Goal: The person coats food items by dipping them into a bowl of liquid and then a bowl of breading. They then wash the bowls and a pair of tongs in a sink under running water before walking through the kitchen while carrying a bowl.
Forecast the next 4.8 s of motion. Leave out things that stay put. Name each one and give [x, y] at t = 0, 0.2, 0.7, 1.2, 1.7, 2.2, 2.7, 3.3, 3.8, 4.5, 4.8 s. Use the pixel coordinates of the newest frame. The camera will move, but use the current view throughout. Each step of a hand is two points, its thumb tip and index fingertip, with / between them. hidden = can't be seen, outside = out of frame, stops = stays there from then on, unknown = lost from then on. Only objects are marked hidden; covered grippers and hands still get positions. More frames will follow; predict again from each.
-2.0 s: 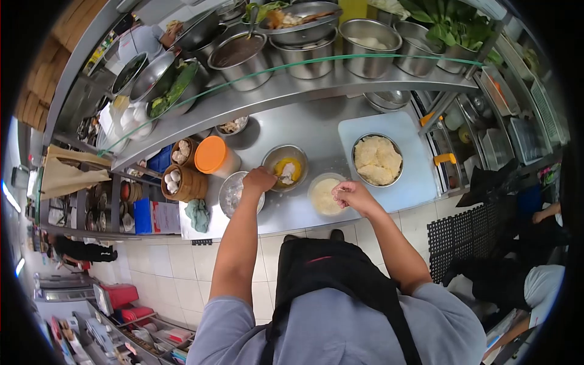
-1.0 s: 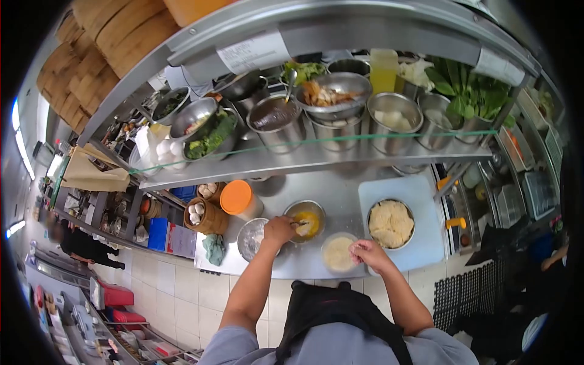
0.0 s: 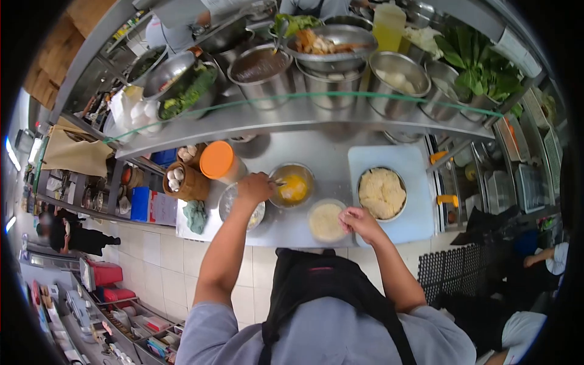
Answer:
small metal tongs: [275, 182] [277, 183] [279, 189] [280, 191] [283, 192] [275, 182] [267, 180] [269, 188] [317, 225] [258, 216] [242, 218]
pale piece of meat: [286, 186] [287, 187] [288, 191] [288, 192] [291, 193] [284, 184] [280, 181] [280, 188] [326, 224] stops
left hand: [274, 183]/[267, 180] [274, 183]/[268, 181] [271, 188]/[265, 182] [275, 189]/[267, 185] [279, 192]/[272, 190] [267, 181]/[261, 180] [260, 181]/[253, 180] [262, 188]/[256, 188] [313, 228]/[303, 225] [257, 223]/[252, 223] [243, 224]/[239, 226]
right hand: [344, 217]/[341, 219] [344, 219]/[340, 220] [348, 222]/[344, 223] [345, 225]/[342, 227] [343, 225]/[341, 227] [331, 228]/[324, 210] [331, 230]/[324, 212] [337, 216]/[333, 204] [337, 206]/[333, 200] [331, 223]/[324, 210] [330, 222]/[327, 217]

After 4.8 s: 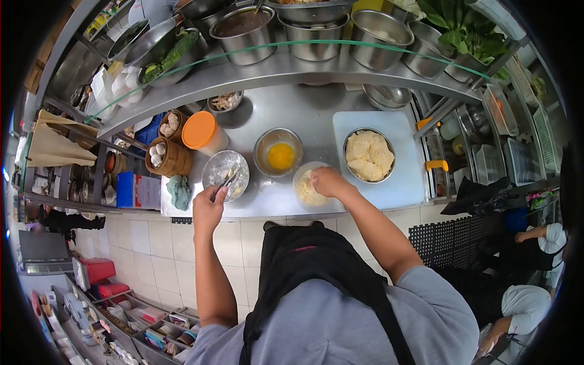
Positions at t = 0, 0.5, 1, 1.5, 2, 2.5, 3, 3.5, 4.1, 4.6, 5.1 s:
small metal tongs: [225, 183] [226, 185] [227, 185] [234, 183] [229, 187] [237, 187] [231, 189] [237, 184] [232, 187] [232, 189] [226, 188]
left hand: [227, 189]/[222, 193] [229, 193]/[225, 196] [229, 192]/[225, 195] [236, 190]/[232, 193] [231, 194]/[228, 197] [236, 194]/[234, 196] [234, 194]/[231, 196] [237, 192]/[233, 194] [234, 194]/[231, 196] [234, 196]/[232, 198] [228, 195]/[227, 198]
right hand: [317, 185]/[313, 181] [311, 196]/[309, 183] [315, 188]/[314, 186] [308, 193]/[305, 191] [316, 183]/[315, 179] [313, 193]/[312, 191] [317, 192]/[312, 183] [318, 197]/[317, 193] [318, 183]/[316, 178] [316, 194]/[313, 183] [316, 186]/[314, 184]

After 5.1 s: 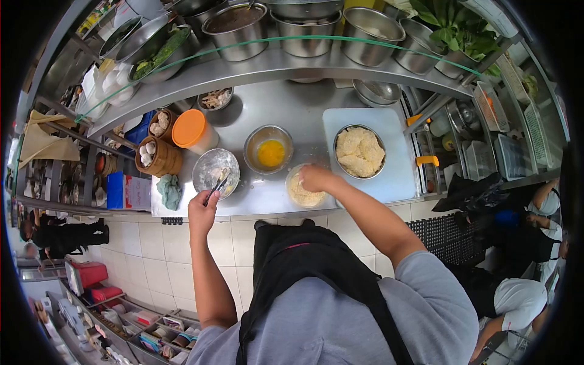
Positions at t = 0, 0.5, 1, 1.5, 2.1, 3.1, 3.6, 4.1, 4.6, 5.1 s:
small metal tongs: [217, 186] [209, 187] [208, 180] [210, 181] [209, 181] [202, 179] [206, 177] [211, 178] [244, 143] [255, 150]
pale piece of meat: hidden hidden [297, 182] [352, 145] [351, 156] hidden hidden hidden hidden hidden
pale piece of meat: [217, 173] [217, 173] [217, 173] [217, 173] [217, 173] [217, 173] [219, 175] [220, 176] [255, 138] [269, 153]
left hand: [219, 193]/[218, 196] [209, 192]/[200, 194] [211, 180]/[207, 189] [209, 181]/[206, 190] [209, 181]/[206, 190] [199, 181]/[193, 187] [208, 176]/[201, 183] [213, 176]/[208, 178] [244, 150]/[240, 151] [251, 152]/[239, 150]
right hand: [307, 183]/[305, 181] [306, 192]/[303, 181] [306, 189]/[307, 180] [360, 154]/[359, 150] [367, 163]/[364, 159] [342, 154]/[340, 151] [230, 188]/[237, 198] [234, 186]/[243, 192] [262, 173]/[269, 182] [324, 172]/[327, 182]

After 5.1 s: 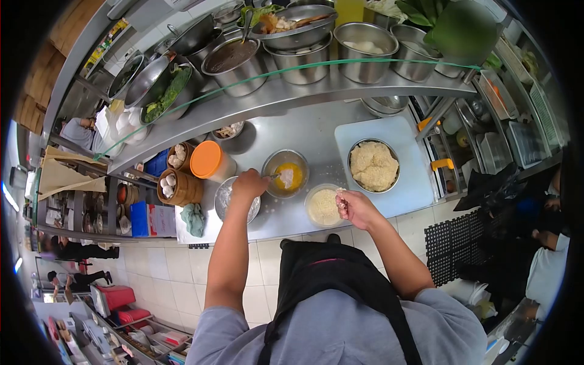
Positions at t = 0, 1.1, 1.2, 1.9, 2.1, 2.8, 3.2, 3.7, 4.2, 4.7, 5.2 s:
small metal tongs: [272, 176] [280, 177] [283, 176] [262, 170] [269, 182] [302, 202] [295, 208] [262, 216] [260, 213] stops
pale piece of meat: [286, 177] [287, 178] [288, 178] [274, 160] [277, 172] [315, 193] [316, 204] [316, 205] [316, 206] [315, 207] hidden
left hand: [268, 178]/[257, 177] [280, 177]/[264, 176] [284, 177]/[269, 177] [265, 177]/[258, 182] [269, 187]/[265, 192] [302, 206]/[294, 209] [298, 214]/[286, 219] [265, 224]/[258, 229] [261, 220]/[256, 226] stops
right hand: [339, 193]/[343, 202] [340, 198]/[340, 203] [339, 198]/[339, 203] [326, 210]/[319, 197] [326, 206]/[318, 196] [342, 193]/[338, 184] [323, 206]/[322, 194] [326, 210]/[323, 202] [321, 213]/[319, 211] [329, 210]/[324, 202] [320, 212]/[320, 210]

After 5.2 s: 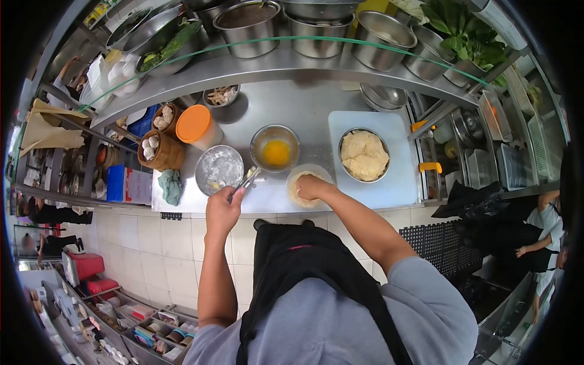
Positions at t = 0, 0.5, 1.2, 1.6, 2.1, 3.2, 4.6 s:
steel bowl of beaten egg: [275, 149] [275, 149] [275, 149] [275, 149] [275, 149] [275, 149] [249, 150]
small metal tongs: [245, 182] [240, 184] [238, 182] [234, 185] [241, 184] [242, 183] [181, 172]
left hand: [245, 190]/[238, 196] [239, 191]/[233, 197] [237, 190]/[231, 196] [234, 192]/[229, 198] [241, 193]/[235, 198] [241, 191]/[236, 197] [183, 178]/[179, 179]
right hand: [303, 193]/[303, 191] [306, 193]/[307, 182] [307, 195]/[306, 186] [313, 181]/[310, 176] [309, 193]/[308, 184] [376, 156]/[374, 148] [255, 169]/[254, 177]

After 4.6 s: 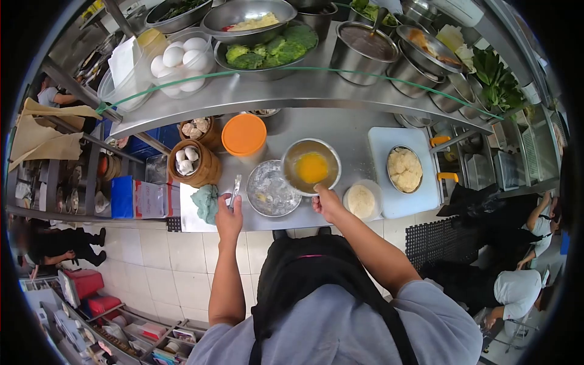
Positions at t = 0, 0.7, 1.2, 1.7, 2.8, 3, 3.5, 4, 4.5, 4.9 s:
steel bowl of beaten egg: [311, 167] [276, 189] [276, 189] [264, 205] [111, 202] [107, 178] [129, 125] [150, 78] [169, 45] [186, 17]
steel bowl of flour: [274, 189] [274, 189] [274, 189] [263, 202] [111, 200] [108, 176] [130, 123] [152, 77] [172, 45] [188, 16]
small metal tongs: [235, 191] [254, 181] [265, 194] [261, 213] [114, 210] [108, 186] [129, 133] [149, 85] [167, 51] [183, 21]
left hand: [240, 198]/[230, 197] [256, 189]/[249, 188] [248, 188]/[239, 186] [247, 215]/[245, 219] [109, 215]/[110, 216] [104, 190]/[104, 191] [122, 136]/[124, 137] [142, 87]/[141, 89] [159, 51]/[161, 52] [176, 22]/[177, 22]
right hand: [318, 186]/[317, 194] [319, 204]/[315, 223] [326, 208]/[325, 224] [318, 215]/[318, 228] [124, 147]/[123, 159] [115, 115]/[112, 126] [139, 55]/[134, 64] [172, 33]/[169, 39] [197, 43]/[193, 48] [219, 45]/[215, 47]

